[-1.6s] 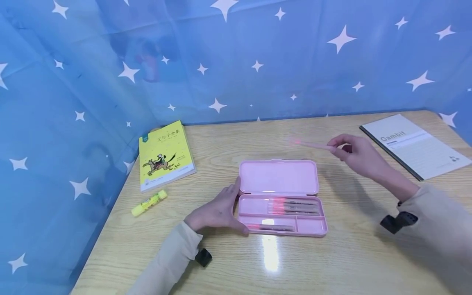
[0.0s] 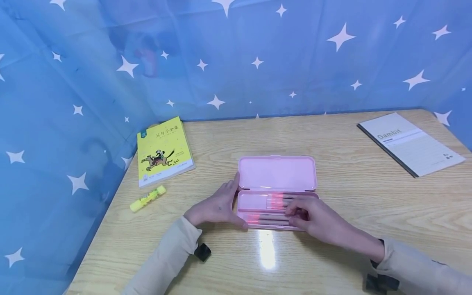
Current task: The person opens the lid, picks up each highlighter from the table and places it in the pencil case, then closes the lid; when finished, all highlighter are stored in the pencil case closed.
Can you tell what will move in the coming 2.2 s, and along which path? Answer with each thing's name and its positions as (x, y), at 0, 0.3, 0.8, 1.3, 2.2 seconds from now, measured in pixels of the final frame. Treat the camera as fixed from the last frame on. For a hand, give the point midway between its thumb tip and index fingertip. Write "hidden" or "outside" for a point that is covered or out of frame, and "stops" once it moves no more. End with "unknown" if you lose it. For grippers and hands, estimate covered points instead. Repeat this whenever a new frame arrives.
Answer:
pink pencil case with hinged lid: (279, 193) (279, 193) (279, 192) (280, 206) hidden
right hand: (295, 220) (307, 187) (322, 157) (324, 195) unknown

